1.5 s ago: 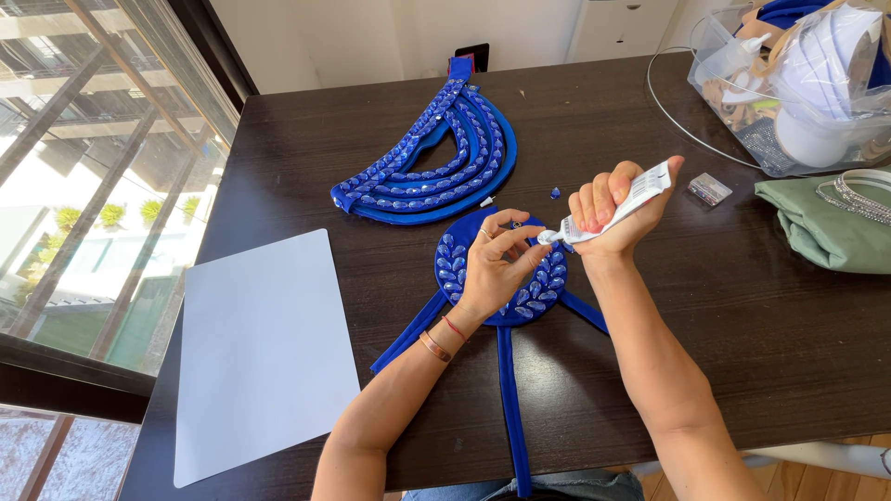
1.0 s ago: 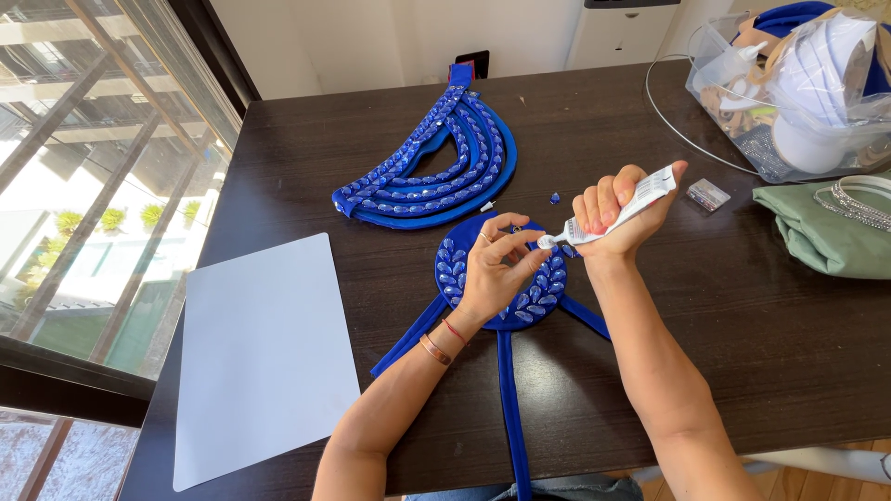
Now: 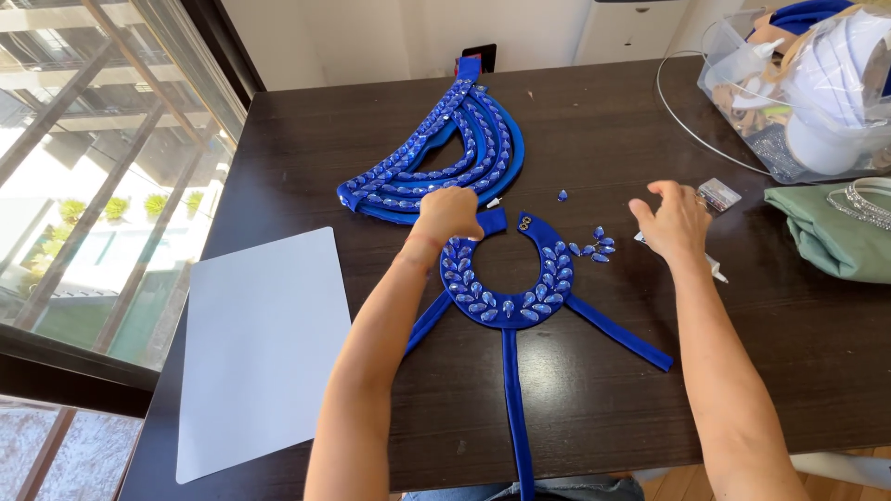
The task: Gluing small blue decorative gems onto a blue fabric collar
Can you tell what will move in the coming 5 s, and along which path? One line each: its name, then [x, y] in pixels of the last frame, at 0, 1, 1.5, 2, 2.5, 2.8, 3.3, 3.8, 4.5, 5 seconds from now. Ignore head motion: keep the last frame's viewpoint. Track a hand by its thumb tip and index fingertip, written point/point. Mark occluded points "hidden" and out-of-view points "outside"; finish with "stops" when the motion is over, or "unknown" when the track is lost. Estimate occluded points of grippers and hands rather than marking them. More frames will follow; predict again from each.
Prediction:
blue teardrop gem: [562, 195] [562, 195] [562, 195] [562, 195] [562, 195] [558, 196] [553, 198] [572, 212] stops
blue teardrop gem: hidden hidden hidden hidden hidden hidden hidden hidden [594, 249] [576, 241]
left hand: [475, 234]/[469, 220] [473, 250]/[471, 218] [480, 247]/[473, 225] [484, 223]/[475, 234] [486, 221]/[473, 231] [475, 203]/[466, 203] [386, 163]/[373, 143] [396, 163]/[386, 147] [464, 178]/[450, 178] [582, 253]/[578, 228]
right hand: [635, 202]/[653, 189] [543, 227]/[549, 203] [523, 231]/[519, 218] [489, 251]/[479, 253] [490, 249]/[467, 245] [529, 220]/[532, 214] [563, 199]/[556, 203] [583, 216]/[581, 214] [602, 247]/[603, 251] [578, 235]/[595, 217]

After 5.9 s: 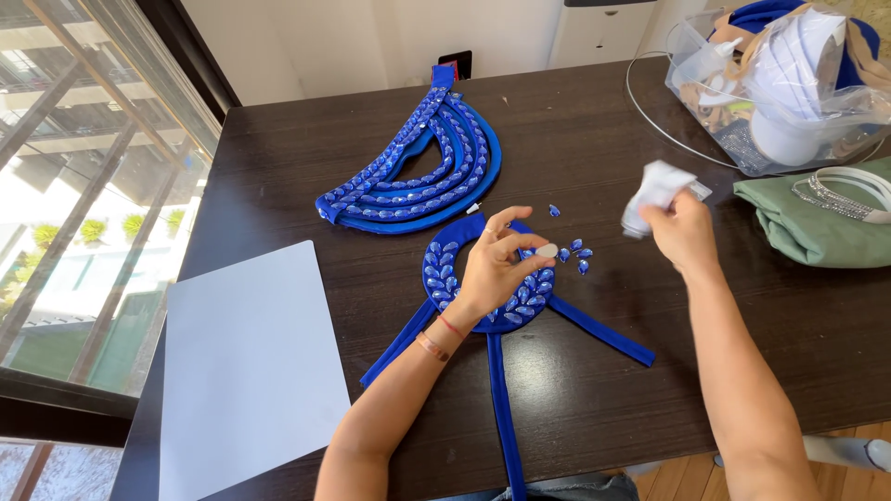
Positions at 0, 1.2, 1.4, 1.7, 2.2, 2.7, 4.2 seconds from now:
glue tube: [661, 199] [586, 225] [582, 227] [582, 227] [588, 222] [614, 205] [639, 242]
blue teardrop gem: [546, 250] [535, 255] [534, 255] [534, 254] [534, 253] [527, 243] [471, 207]
left hand: [554, 261]/[545, 243] [544, 266]/[533, 248] [544, 265]/[533, 248] [544, 264]/[533, 248] [543, 263]/[533, 247] [536, 253]/[525, 237] [477, 215]/[473, 201]
right hand: [649, 213]/[656, 200] [649, 169]/[602, 213] [642, 170]/[597, 213] [641, 170]/[596, 216] [655, 168]/[605, 210] [667, 142]/[624, 186] [480, 210]/[475, 194]

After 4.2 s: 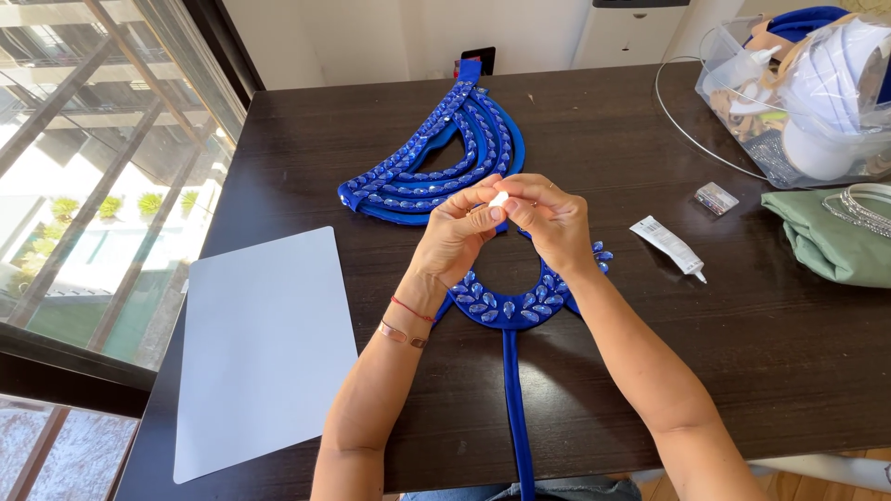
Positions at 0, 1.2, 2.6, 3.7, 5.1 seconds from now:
blue fabric collar with three straps: [508, 310] [508, 310] [531, 327] [534, 324] [531, 311]
blue teardrop gem: [498, 200] [581, 164] [454, 251] [460, 250] [462, 260]
left hand: [504, 209]/[500, 195] [469, 324]/[504, 269] [505, 348]/[511, 320] [504, 347]/[511, 319] [597, 342]/[600, 346]
right hand: [508, 203]/[504, 187] [587, 159]/[586, 146] [449, 255]/[464, 248] [457, 259]/[455, 246] [600, 262]/[596, 252]

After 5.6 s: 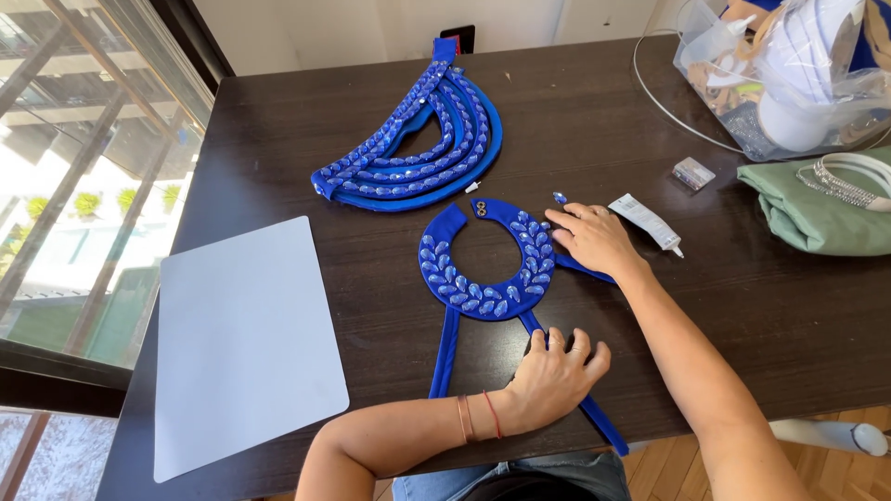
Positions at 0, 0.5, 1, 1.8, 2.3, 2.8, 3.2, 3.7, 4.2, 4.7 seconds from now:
glue tube: [646, 223] [646, 223] [646, 223] [646, 223] [646, 223] [646, 223] [646, 223] [640, 212] [656, 186] [604, 246]
blue teardrop gem: hidden hidden hidden hidden hidden [592, 237] [589, 237] [579, 229] [535, 244] [539, 252]
left hand: [584, 363]/[598, 344] [583, 370]/[594, 350] [583, 373]/[593, 351] [584, 371]/[594, 351] [580, 338]/[577, 325] [582, 255]/[576, 229] [584, 243]/[578, 225] [583, 236]/[585, 221] [547, 257]/[537, 238] [553, 263]/[544, 242]
right hand: [554, 231]/[547, 212] [576, 229]/[569, 223] [556, 239]/[534, 220] [570, 235]/[566, 231] [587, 220]/[585, 217] [587, 260]/[588, 232] [589, 243]/[592, 237] [610, 212]/[620, 199] [629, 192]/[641, 177] [571, 238]/[586, 227]

